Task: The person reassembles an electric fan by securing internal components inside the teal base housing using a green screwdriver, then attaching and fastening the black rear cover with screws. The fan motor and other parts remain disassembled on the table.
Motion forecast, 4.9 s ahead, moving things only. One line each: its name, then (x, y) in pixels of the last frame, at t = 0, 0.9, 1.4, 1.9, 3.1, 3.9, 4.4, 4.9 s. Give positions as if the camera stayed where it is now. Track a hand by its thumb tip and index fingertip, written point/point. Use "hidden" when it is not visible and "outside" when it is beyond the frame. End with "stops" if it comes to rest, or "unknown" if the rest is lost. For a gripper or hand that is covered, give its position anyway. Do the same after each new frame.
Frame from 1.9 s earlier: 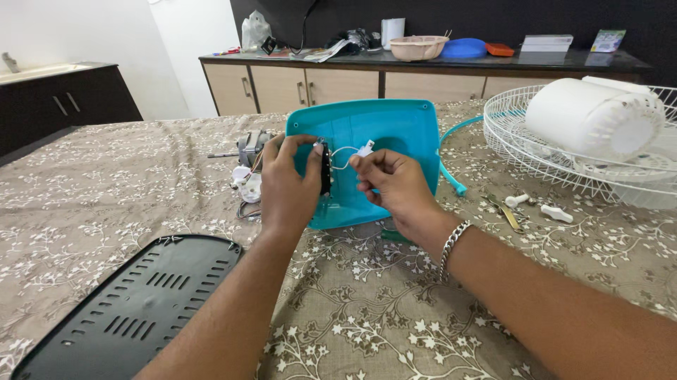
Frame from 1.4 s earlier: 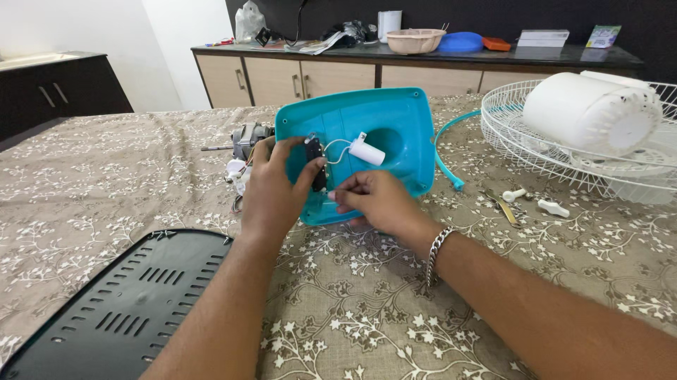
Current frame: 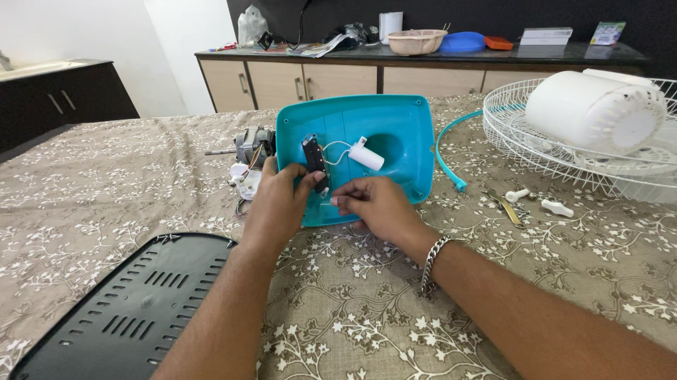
left hand: (320, 174)/(304, 177) (322, 169)/(308, 133) stops
right hand: (337, 202)/(334, 202) (348, 174)/(338, 166) (343, 163)/(341, 159) (325, 134)/(322, 134) (322, 134)/(322, 133) (318, 140)/(320, 134) (319, 142)/(327, 137) (316, 135)/(325, 130)

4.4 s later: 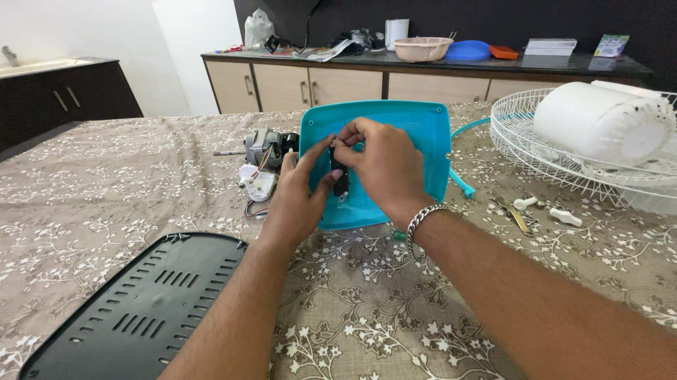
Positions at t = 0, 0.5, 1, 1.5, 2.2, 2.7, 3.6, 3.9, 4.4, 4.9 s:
green screwdriver: (401, 236) (401, 236) (401, 236) (401, 236) (401, 236) (401, 236) (401, 236) (401, 236) (401, 236) (416, 239)
small metal screw: hidden hidden hidden hidden (370, 156) (352, 149) (336, 140) stops
right hand: (337, 146)/(344, 142) (334, 140)/(343, 135) (336, 148)/(339, 141) (351, 132)/(350, 122) (385, 155)/(370, 158) (358, 147)/(357, 145) (341, 138)/(338, 141) (339, 139)/(340, 138) (342, 139)/(352, 142) (408, 261)/(402, 232)

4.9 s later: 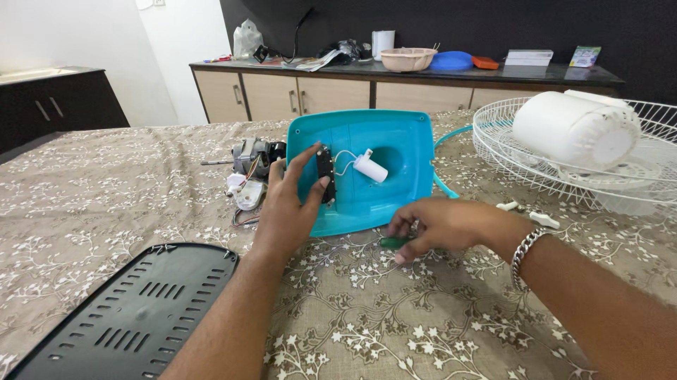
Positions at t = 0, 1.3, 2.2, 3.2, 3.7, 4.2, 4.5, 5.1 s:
green screwdriver: (400, 243) (345, 181) (348, 174) (330, 164) (344, 166) stops
right hand: (395, 265)/(388, 237) (345, 190)/(357, 176) (345, 178)/(363, 169) (331, 171)/(329, 146) (340, 170)/(344, 158) stops

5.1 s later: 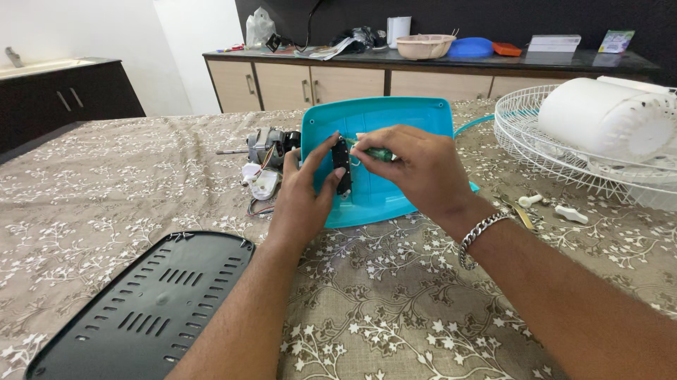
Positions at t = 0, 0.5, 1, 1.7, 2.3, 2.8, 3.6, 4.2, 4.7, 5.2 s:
green screwdriver: (373, 152) (367, 143) (363, 125) (362, 130) (357, 131) (353, 133) (354, 131) (355, 130) (365, 120) (363, 129)
right hand: (357, 158)/(362, 146) (354, 151)/(358, 132) (357, 136)/(353, 88) (361, 137)/(353, 93) (350, 135)/(337, 105) (350, 141)/(339, 110) (348, 148)/(340, 129) (350, 140)/(334, 110) (355, 129)/(348, 87) (354, 141)/(347, 108)

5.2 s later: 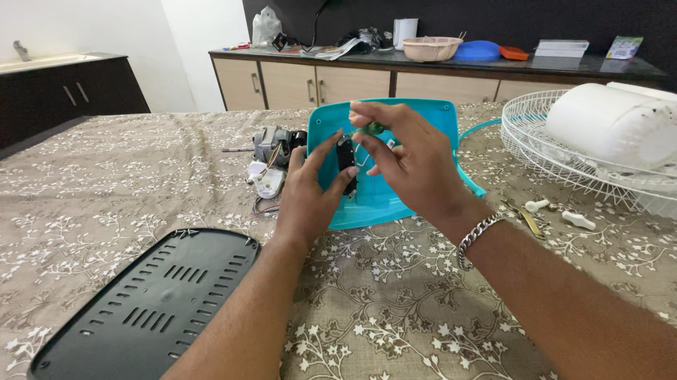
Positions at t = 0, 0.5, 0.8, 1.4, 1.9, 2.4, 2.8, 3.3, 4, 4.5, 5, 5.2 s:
green screwdriver: (370, 129) (358, 139) (365, 140) (363, 149) (358, 153) hidden hidden hidden (358, 148) (358, 142) stops
right hand: (361, 140)/(355, 107) (366, 152)/(352, 128) (363, 150)/(353, 123) (356, 154)/(357, 135) (360, 153)/(343, 128) (351, 151)/(332, 134) (354, 157)/(333, 141) (359, 158)/(338, 139) (368, 165)/(345, 118) (364, 154)/(347, 110) (359, 156)/(339, 123) (356, 160)/(332, 147)

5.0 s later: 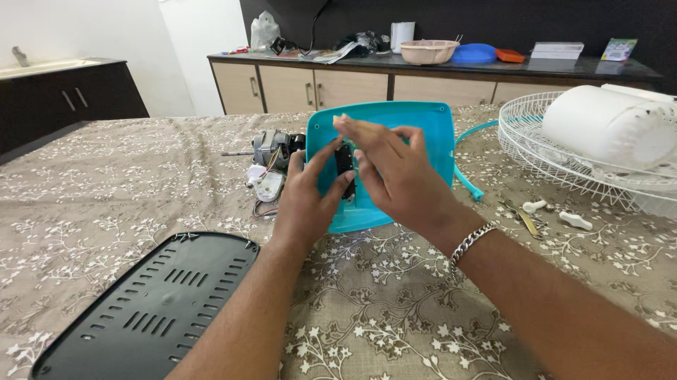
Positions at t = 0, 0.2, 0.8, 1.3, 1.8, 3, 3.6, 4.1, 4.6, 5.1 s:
green screwdriver: (358, 144) (358, 144) (359, 144) (350, 126) hidden (390, 188) (422, 247) (422, 249) stops
small metal screw: hidden hidden hidden hidden hidden hidden hidden (250, 245) (348, 192) hidden
left hand: (351, 177)/(337, 138) (349, 178)/(335, 144) (350, 179)/(330, 135) (350, 180)/(330, 139) (349, 178)/(331, 138) (339, 173)/(323, 135) (236, 241)/(226, 245) (249, 244)/(238, 246) (342, 196)/(341, 185) (320, 181)/(284, 174)
right hand: (359, 157)/(338, 125) (355, 162)/(332, 149) (359, 156)/(351, 128) (331, 136)/(347, 112) (345, 144)/(335, 125) (366, 166)/(366, 168) (380, 231)/(384, 220) (351, 240)/(356, 236) (367, 188)/(350, 198) (379, 226)/(370, 221)

